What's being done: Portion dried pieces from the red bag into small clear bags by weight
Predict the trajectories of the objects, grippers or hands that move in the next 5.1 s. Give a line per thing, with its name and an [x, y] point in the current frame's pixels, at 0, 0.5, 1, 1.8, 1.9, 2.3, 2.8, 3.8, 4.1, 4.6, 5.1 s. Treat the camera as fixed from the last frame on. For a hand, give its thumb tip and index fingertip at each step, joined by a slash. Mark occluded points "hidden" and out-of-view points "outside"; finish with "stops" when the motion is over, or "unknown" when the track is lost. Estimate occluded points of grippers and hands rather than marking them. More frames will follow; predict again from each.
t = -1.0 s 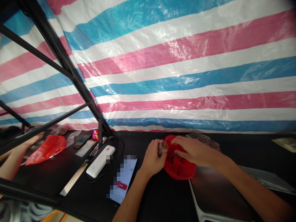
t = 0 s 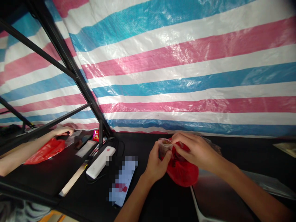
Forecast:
small clear bag of dried pieces: [164, 148] [171, 154] [169, 151] [219, 186] [219, 186] [219, 186] [219, 186] [188, 171] [169, 152] [160, 152] [158, 149]
left hand: [170, 150]/[168, 143] [164, 148]/[168, 146] [163, 144]/[164, 143] [160, 152]/[160, 149] [161, 151]/[161, 149] [167, 154]/[171, 153] [169, 156]/[175, 156] [198, 176]/[195, 164] [171, 157]/[170, 146] [160, 156]/[162, 149] [159, 152]/[162, 148]
right hand: [176, 145]/[174, 147] [175, 145]/[173, 147] [172, 144]/[168, 140] [208, 166]/[200, 159] [207, 165]/[199, 158] [213, 148]/[208, 146] [209, 155]/[204, 152] [197, 164]/[194, 164] [203, 156]/[197, 151] [201, 158]/[194, 154] [199, 161]/[191, 160]

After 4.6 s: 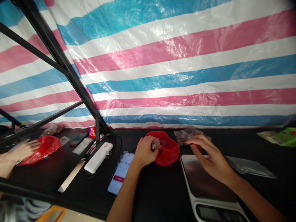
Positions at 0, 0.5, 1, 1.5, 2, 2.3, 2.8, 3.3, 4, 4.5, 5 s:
small clear bag of dried pieces: [156, 145] [154, 142] [153, 141] [154, 141] [153, 141] [151, 140] [157, 142] [198, 162] [203, 166] stops
left hand: [155, 149]/[158, 142] [155, 144]/[157, 141] [154, 142]/[155, 136] [154, 143]/[155, 137] [154, 142]/[155, 137] [152, 141]/[154, 136] [162, 144]/[161, 139] [169, 150]/[169, 142] [156, 142]/[161, 140] [157, 145]/[161, 142] [156, 145]/[160, 142]
right hand: [193, 147]/[186, 144] [191, 150]/[184, 150] [164, 156]/[163, 155] [165, 157]/[163, 156] [166, 151]/[163, 153] [162, 149]/[155, 147] [169, 149]/[165, 140] [195, 160]/[190, 159] [199, 150]/[192, 144] [204, 178]/[187, 153] [205, 180]/[186, 155]

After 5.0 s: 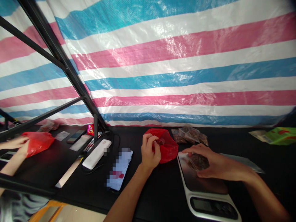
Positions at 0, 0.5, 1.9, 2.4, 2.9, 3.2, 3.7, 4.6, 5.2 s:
small clear bag of dried pieces: [197, 162] [188, 150] [163, 143] [193, 162] [195, 166] stops
left hand: [154, 142]/[159, 139] [145, 138]/[148, 135] [142, 137]/[145, 134] [159, 154]/[161, 154] [160, 153]/[162, 154] [155, 144]/[158, 143] [151, 142]/[157, 141] [153, 143]/[160, 143] [153, 143]/[160, 143]
right hand: [200, 175]/[183, 152] [183, 157]/[175, 145] [160, 145]/[153, 138] [188, 171]/[180, 153] [206, 141]/[205, 137] [207, 143]/[205, 139] [205, 146]/[201, 143] [202, 149]/[198, 145] [199, 151]/[194, 151]

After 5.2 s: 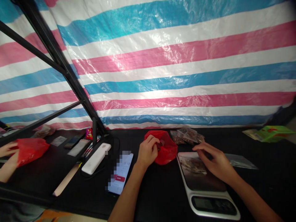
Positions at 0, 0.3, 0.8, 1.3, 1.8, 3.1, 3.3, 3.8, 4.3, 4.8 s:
small clear bag of dried pieces: [194, 165] [194, 165] [184, 152] [166, 142] [166, 142] [200, 166] [200, 166] [200, 166] [195, 162] [172, 144]
left hand: [154, 144]/[161, 144] [153, 144]/[159, 143] [151, 143]/[157, 143] [148, 142]/[154, 143] [148, 142]/[154, 142] [149, 142]/[155, 143] [151, 143]/[157, 144] [152, 144]/[159, 146] [153, 145]/[159, 146] [172, 152]/[170, 143]
right hand: [197, 150]/[193, 150] [192, 172]/[184, 153] [178, 155]/[174, 146] [164, 145]/[157, 138] [164, 143]/[158, 138] [208, 141]/[205, 138] [208, 144]/[205, 141] [204, 149]/[200, 147] [189, 167]/[183, 159] [173, 143]/[174, 143]

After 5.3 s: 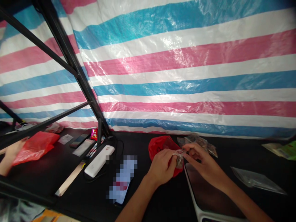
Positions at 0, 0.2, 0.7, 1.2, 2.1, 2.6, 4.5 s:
small clear bag of dried pieces: [178, 158] [177, 160] [179, 162] [182, 164] [183, 163] [184, 165] [220, 148]
left hand: [175, 157]/[179, 157] [174, 155]/[177, 161] [176, 155]/[179, 163] [180, 157]/[183, 162] [181, 158]/[182, 160] [180, 158]/[182, 161] [166, 153]/[171, 156]
right hand: [184, 153]/[182, 149] [183, 154]/[182, 155] [186, 153]/[182, 150] [187, 156]/[183, 152] [188, 157]/[184, 149] [186, 160]/[181, 149] [243, 171]/[234, 161]

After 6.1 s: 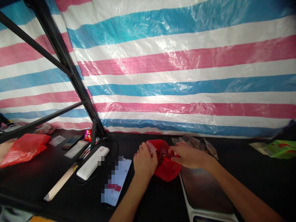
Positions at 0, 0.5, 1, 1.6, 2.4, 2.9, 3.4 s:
red plastic bag: [164, 160] [167, 163] [168, 163] [168, 165] [169, 159] [168, 156] [167, 156]
left hand: [151, 151]/[148, 147] [155, 151]/[153, 148] [156, 152]/[149, 149] [156, 150]/[154, 149] [161, 156]/[155, 153] [156, 153]/[153, 148] unknown
right hand: [172, 158]/[170, 157] [183, 181]/[181, 192] unknown

